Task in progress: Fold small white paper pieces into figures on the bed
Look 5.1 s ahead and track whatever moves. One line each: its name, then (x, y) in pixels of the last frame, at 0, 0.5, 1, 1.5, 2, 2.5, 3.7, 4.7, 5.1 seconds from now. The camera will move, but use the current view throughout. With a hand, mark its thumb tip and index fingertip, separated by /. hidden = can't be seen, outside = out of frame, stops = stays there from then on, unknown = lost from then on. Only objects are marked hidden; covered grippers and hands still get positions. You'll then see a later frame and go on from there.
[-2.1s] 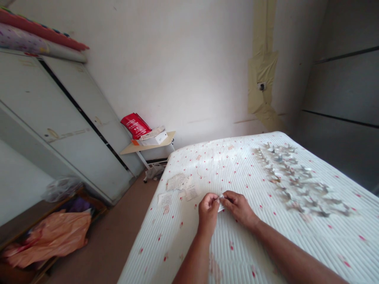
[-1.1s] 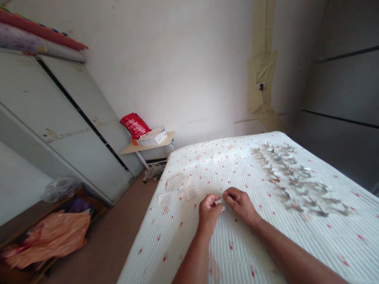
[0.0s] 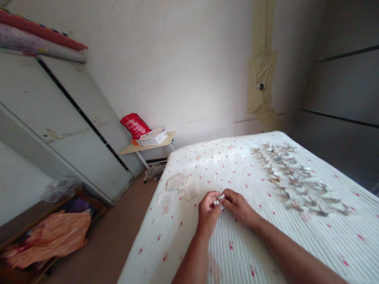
left hand: (222, 205)/(221, 196) (223, 202)/(219, 190) (226, 206)/(217, 188) (226, 209)/(215, 186) (221, 201)/(216, 188) (217, 198)/(210, 186) (221, 199)/(220, 201) (225, 203)/(223, 208) (226, 205)/(225, 210)

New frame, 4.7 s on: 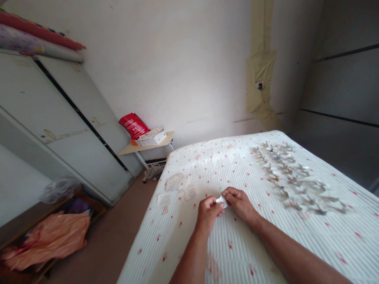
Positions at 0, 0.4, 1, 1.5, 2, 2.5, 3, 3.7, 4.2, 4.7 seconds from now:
left hand: (224, 203)/(222, 208) (225, 205)/(224, 209) (223, 203)/(221, 207) (222, 204)/(222, 207) (220, 202)/(220, 204) (218, 199)/(219, 201) (219, 202)/(222, 199) (219, 201)/(220, 196) stops
right hand: (223, 192)/(225, 201) (221, 197)/(223, 203) (221, 195)/(225, 203) (223, 193)/(226, 201) (224, 193)/(226, 201) (223, 192)/(223, 196) (223, 194)/(223, 191) stops

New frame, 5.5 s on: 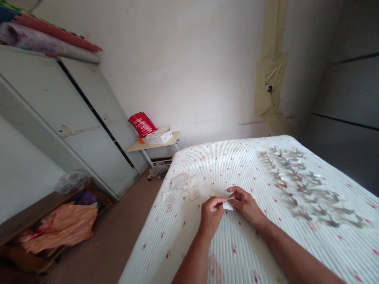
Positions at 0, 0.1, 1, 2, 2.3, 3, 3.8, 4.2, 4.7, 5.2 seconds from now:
small white folded paper: (227, 204) (228, 203) (230, 205) (224, 197) stops
left hand: (221, 207)/(227, 202) (221, 207)/(228, 202) (224, 209)/(230, 204) (223, 201)/(222, 196) (224, 203)/(223, 197) (225, 205)/(224, 197) (220, 200)/(220, 192) (218, 199)/(220, 193) (218, 200)/(219, 197) (220, 202)/(222, 200)
right hand: (229, 200)/(228, 192) (229, 199)/(229, 191) (230, 196)/(230, 190) (230, 195)/(230, 195) (230, 198)/(229, 197) (229, 195)/(230, 199) (227, 202)/(227, 205) (228, 199)/(227, 204) (227, 200)/(227, 201) (227, 202)/(225, 199)

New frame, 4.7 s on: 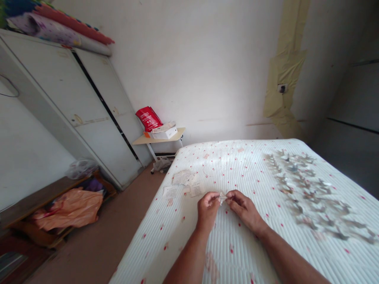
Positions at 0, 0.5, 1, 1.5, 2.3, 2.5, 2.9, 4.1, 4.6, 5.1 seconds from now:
left hand: (220, 199)/(220, 196) (221, 202)/(224, 199) (224, 205)/(224, 193) (220, 204)/(223, 193) (222, 201)/(223, 200) (222, 201)/(223, 202) (222, 202)/(224, 204) (224, 205)/(227, 201) (224, 206)/(228, 200) (220, 198)/(225, 198)

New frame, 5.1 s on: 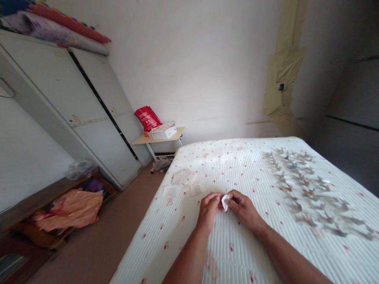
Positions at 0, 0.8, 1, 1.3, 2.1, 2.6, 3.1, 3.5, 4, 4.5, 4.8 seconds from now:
small white folded paper: (225, 202) (226, 202) (226, 203) (227, 202) (225, 203) (224, 204) (224, 201) (226, 202) (230, 206) stops
left hand: (219, 197)/(224, 196) (223, 197)/(225, 197) (223, 197)/(226, 199) (225, 200)/(226, 200) (224, 202)/(225, 201) (224, 203)/(226, 199) (224, 203)/(221, 190) (225, 206)/(222, 188) (223, 207)/(227, 199) (224, 208)/(230, 208) (225, 209)/(231, 209)
right hand: (226, 199)/(227, 204) (225, 200)/(227, 203) (225, 199)/(228, 204) (226, 199)/(227, 204) (226, 199)/(226, 204) (225, 199)/(225, 205) (226, 199)/(227, 200) (229, 199)/(229, 204) (237, 205)/(237, 210) (237, 198)/(236, 201) (236, 203)/(233, 205)

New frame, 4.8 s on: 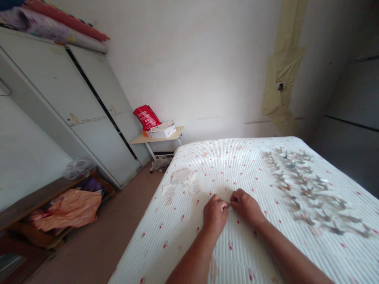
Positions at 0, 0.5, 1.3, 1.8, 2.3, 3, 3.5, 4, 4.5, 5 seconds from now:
left hand: (224, 208)/(230, 208) (226, 209)/(229, 215) (227, 209)/(232, 210) (225, 208)/(227, 209) (226, 209)/(226, 208) (225, 209)/(226, 208) (217, 206)/(218, 208) (223, 202)/(222, 203) (221, 204)/(222, 203) (216, 204)/(220, 204)

